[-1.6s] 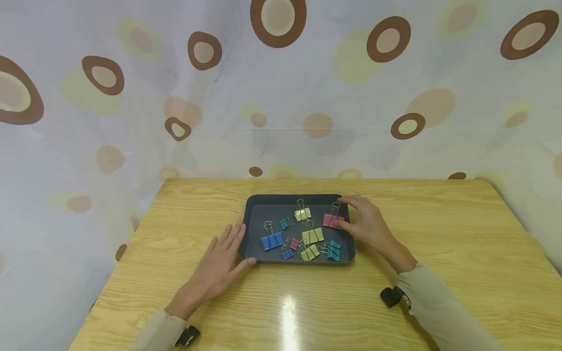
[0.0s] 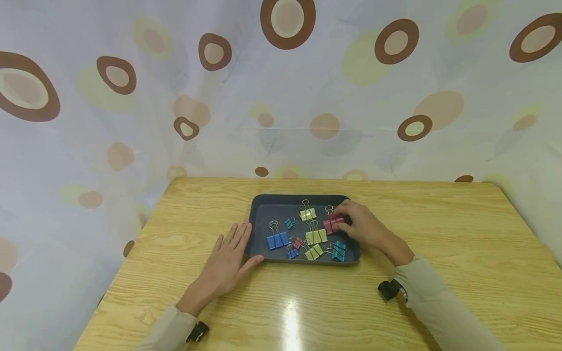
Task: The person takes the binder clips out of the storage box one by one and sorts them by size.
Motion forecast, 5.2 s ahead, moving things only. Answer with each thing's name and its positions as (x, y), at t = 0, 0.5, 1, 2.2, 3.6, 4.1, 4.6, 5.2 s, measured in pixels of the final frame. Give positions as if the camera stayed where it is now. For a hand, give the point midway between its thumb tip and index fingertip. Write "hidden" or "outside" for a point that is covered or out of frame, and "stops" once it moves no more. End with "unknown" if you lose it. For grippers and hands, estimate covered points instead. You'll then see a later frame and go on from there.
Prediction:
large pink binder clip: (334, 224) (343, 218) (358, 210) (377, 207) stops
right hand: (337, 221) (346, 215) (360, 207) (383, 202) (371, 200) (343, 212) (327, 224) (319, 232)

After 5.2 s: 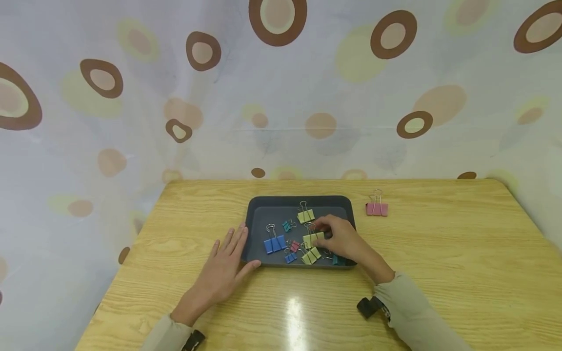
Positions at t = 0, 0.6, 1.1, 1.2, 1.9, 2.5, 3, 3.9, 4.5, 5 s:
large yellow binder clip: (313, 239) (314, 239) (315, 235) (315, 232) (347, 211) (388, 198) (411, 202) (412, 210) stops
right hand: (317, 234) (317, 235) (317, 232) (319, 228) (351, 207) (392, 194) (415, 198) (416, 204) (422, 201) (419, 197)

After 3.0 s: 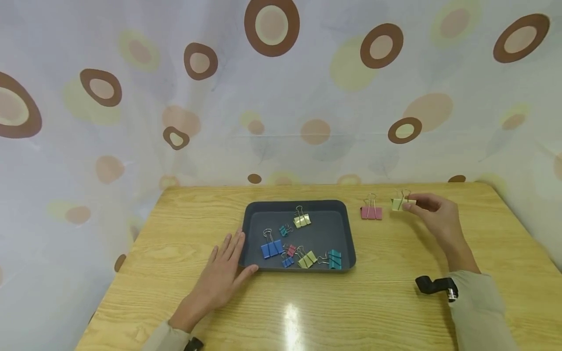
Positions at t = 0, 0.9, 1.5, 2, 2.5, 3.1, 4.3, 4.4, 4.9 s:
medium yellow binder clip: (307, 259) (307, 259) (307, 259) (307, 259) (307, 259) (307, 259) (306, 260) (306, 260) (310, 246)
right hand: (407, 201) (409, 207) (414, 204) (411, 200) (376, 203) (332, 225) (310, 258) (311, 258) (315, 242)

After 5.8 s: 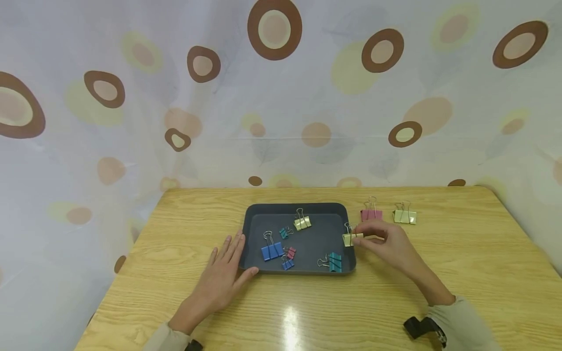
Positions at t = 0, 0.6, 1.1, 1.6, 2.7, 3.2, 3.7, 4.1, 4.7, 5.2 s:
medium yellow binder clip: (352, 239) (373, 238) (375, 242) stops
right hand: (356, 235) (375, 233) (378, 237) (381, 228) (324, 219) (312, 219) (307, 221) (306, 224) (310, 222) (317, 223)

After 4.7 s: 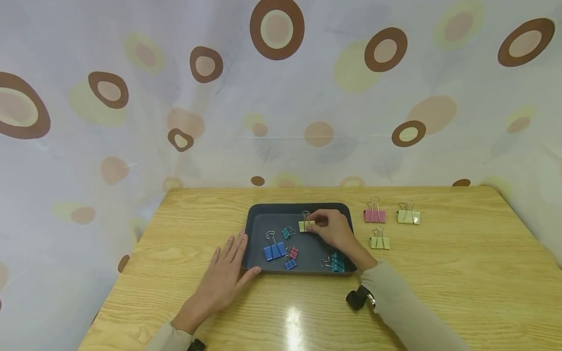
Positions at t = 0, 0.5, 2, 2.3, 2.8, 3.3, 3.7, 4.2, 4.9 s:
medium yellow binder clip: (306, 225) (314, 225) (387, 237) (402, 239) (413, 247) stops
right hand: (313, 222) (320, 223) (394, 232) (409, 235) (418, 239) (420, 241) (429, 233) (401, 227) (322, 239)

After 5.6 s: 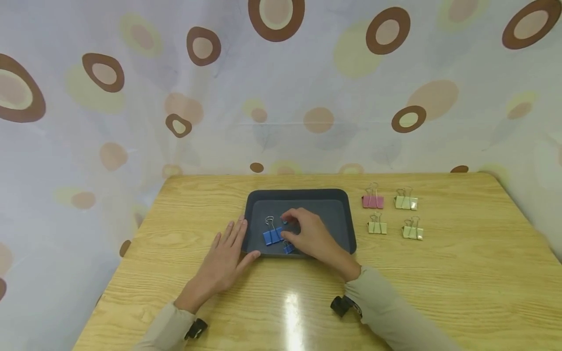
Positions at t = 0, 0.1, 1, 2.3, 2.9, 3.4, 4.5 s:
large blue binder clip: (273, 236) (273, 236) (271, 240) (308, 224) (336, 212) (375, 207) (436, 201)
right hand: (288, 226) (285, 227) (276, 238) (316, 222) (345, 209) (384, 203) (442, 198)

